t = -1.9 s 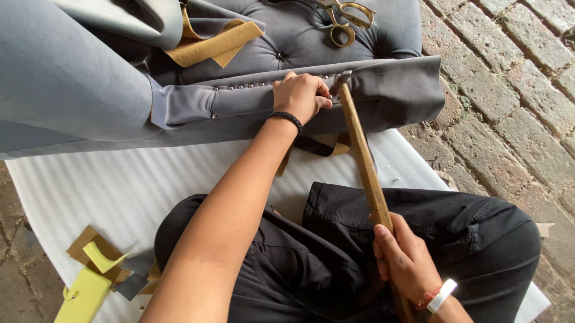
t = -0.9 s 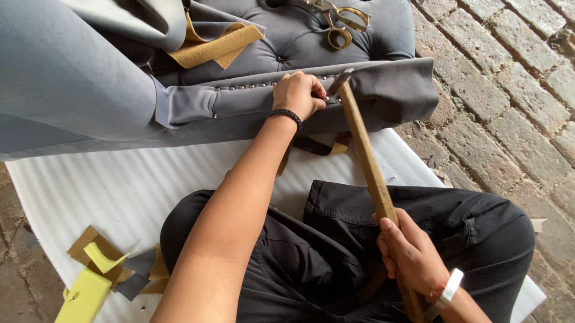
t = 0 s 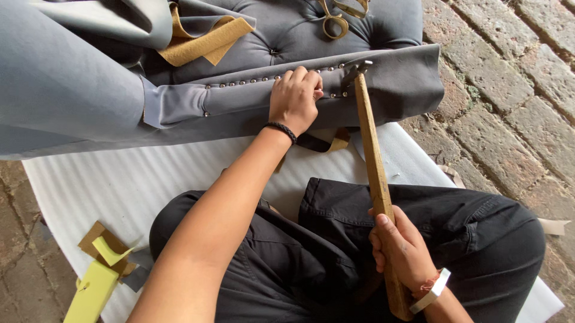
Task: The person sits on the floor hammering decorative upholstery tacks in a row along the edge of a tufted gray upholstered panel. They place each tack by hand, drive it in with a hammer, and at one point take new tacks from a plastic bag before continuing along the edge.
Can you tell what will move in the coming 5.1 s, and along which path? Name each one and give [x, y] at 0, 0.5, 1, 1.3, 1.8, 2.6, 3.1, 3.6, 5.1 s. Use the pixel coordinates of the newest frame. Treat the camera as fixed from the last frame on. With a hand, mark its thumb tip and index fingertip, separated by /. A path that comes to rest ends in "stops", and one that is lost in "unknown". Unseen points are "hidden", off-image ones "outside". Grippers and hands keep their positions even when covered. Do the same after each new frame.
wooden-handled hammer: [377, 184] [378, 183] [371, 187] [375, 186] [386, 180] [395, 193] [401, 188] [416, 189] [408, 61]
left hand: [320, 88]/[315, 89] [314, 93]/[313, 90] [317, 96]/[315, 92] [317, 98]/[317, 93] [324, 92]/[325, 89] [325, 95]/[324, 90] [326, 100]/[323, 89] [308, 104]/[307, 89] [324, 95]/[324, 91]
right hand: [382, 216]/[369, 216] [382, 220]/[369, 217] [375, 222]/[365, 220] [382, 226]/[371, 221] [388, 214]/[388, 215] [393, 214]/[396, 220] [399, 209]/[404, 219] [416, 205]/[408, 207] [400, 96]/[418, 87]

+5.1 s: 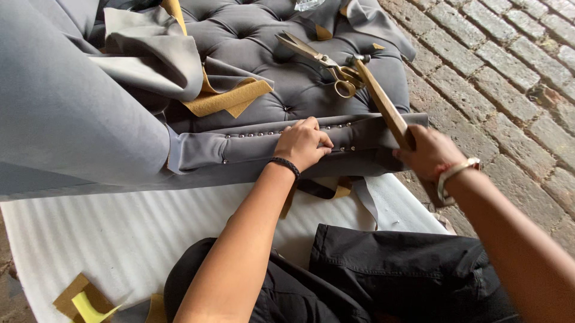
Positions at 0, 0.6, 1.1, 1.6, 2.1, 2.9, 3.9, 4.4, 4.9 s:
wooden-handled hammer: [397, 126] [383, 94] [395, 116] stops
brass-handled scissors: [331, 65] [325, 64] [354, 113] [391, 201] [384, 206] [366, 209] [325, 71] [333, 82] [333, 82]
left hand: [329, 150]/[329, 147] [327, 141]/[326, 140] [322, 134]/[324, 132] [319, 135]/[320, 135] [322, 136]/[323, 136] [325, 151]/[323, 146] [282, 104]/[284, 107] [324, 139]/[327, 141] [320, 149]/[323, 142]
right hand: [394, 154]/[407, 147] [336, 88]/[345, 70] [353, 136]/[369, 156] [399, 214]/[420, 238] [391, 218]/[404, 240] [362, 232]/[364, 248] [321, 93]/[332, 84] [335, 142]/[331, 136] [339, 141]/[337, 142]

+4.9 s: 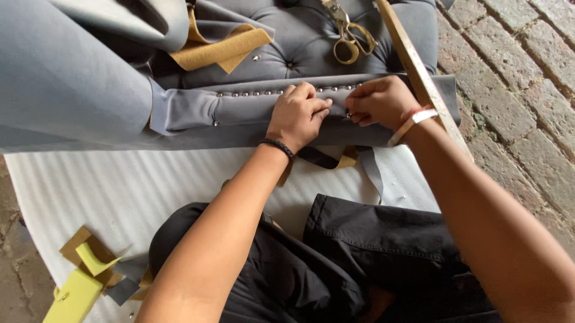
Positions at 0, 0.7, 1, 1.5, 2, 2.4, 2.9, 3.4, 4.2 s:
wooden-handled hammer: [416, 70] [416, 70] [416, 70] [416, 70] [421, 94] [429, 186] [408, 216] [423, 224] [418, 225]
left hand: [326, 112]/[330, 104] [327, 120]/[327, 115] [329, 118]/[329, 114] [337, 116]/[335, 108] [332, 119]/[328, 116] [336, 117]/[333, 114] [339, 118]/[337, 111] [339, 119]/[340, 110] [341, 119]/[335, 102]
right hand: [349, 103]/[347, 104] [342, 109]/[349, 111] [340, 109]/[350, 111] [349, 102]/[357, 108] [405, 126]/[425, 99] [427, 237]/[416, 214] [413, 255]/[413, 253] [420, 248]/[424, 253] [418, 251]/[423, 256]

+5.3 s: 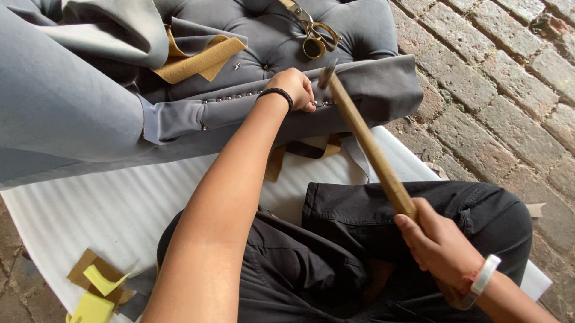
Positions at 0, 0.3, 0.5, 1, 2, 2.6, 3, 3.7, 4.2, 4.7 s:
wooden-handled hammer: [391, 182] [386, 188] [394, 174] [388, 190] [398, 170] [380, 191] [357, 96] [355, 92] [336, 90] [334, 95]
silver upholstery tack: [236, 66] [236, 66] [236, 66] [236, 66] hidden hidden hidden [248, 51] [252, 53] [247, 51]
left hand: [313, 111]/[309, 104] [304, 108]/[302, 100] [295, 107]/[293, 101] [298, 104]/[296, 99] [299, 103]/[298, 97] [294, 92]/[292, 88] [257, 70]/[257, 62] [240, 50]/[240, 53] [246, 45]/[246, 51] [244, 46]/[238, 54]
right hand: [398, 214]/[402, 215] [394, 218]/[398, 216] [398, 216]/[400, 208] [397, 218]/[403, 216] [407, 215]/[418, 207] [394, 216]/[386, 226] [355, 150]/[349, 143] [348, 145]/[343, 147] [335, 148]/[336, 152] [335, 151]/[333, 154]

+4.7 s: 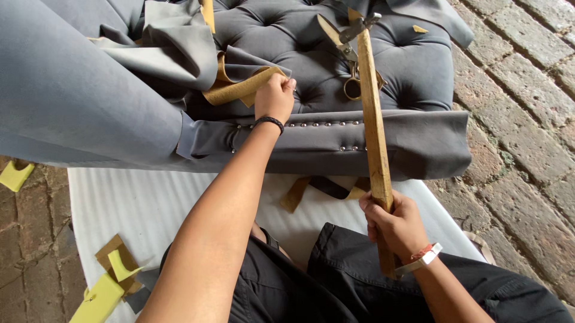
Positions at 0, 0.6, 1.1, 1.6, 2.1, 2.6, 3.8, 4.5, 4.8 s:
wooden-handled hammer: [376, 144] [369, 151] [384, 134] [412, 143] [408, 138] [396, 148] [405, 245] [411, 244] [407, 250]
silver upholstery tack: [294, 86] [325, 142] [359, 202] [369, 199] [371, 197] hidden hidden [343, 143] [343, 142]
left hand: [294, 79]/[287, 85] [303, 95]/[296, 85] [354, 205]/[345, 198] [372, 204]/[362, 197] [369, 198]/[371, 192] [330, 140]/[327, 136] [335, 143]/[336, 145] stops
right hand: [365, 203]/[363, 204] [360, 205]/[361, 207] [365, 200]/[363, 200] [374, 200]/[370, 199] [378, 192]/[375, 197] [373, 198]/[369, 200] [406, 304]/[407, 286] [412, 289]/[413, 284] [409, 287]/[412, 281]

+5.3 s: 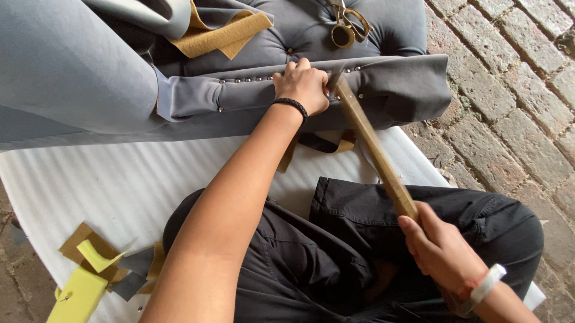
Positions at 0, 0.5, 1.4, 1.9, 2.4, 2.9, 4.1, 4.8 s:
wooden-handled hammer: [395, 188] [391, 193] [392, 179] [393, 177] [381, 186] [396, 181] [370, 51] [370, 47]
left hand: [322, 98]/[325, 94] [317, 95]/[323, 93] [316, 96]/[320, 95] [305, 96]/[311, 91] [299, 95]/[306, 85] [298, 93]/[307, 84] outside outside
right hand: [402, 215]/[400, 213] [393, 218]/[394, 220] [394, 216]/[394, 218] [394, 220]/[388, 222] [393, 222]/[391, 222] [396, 215]/[398, 218] [360, 71]/[356, 71] [358, 62]/[357, 64]

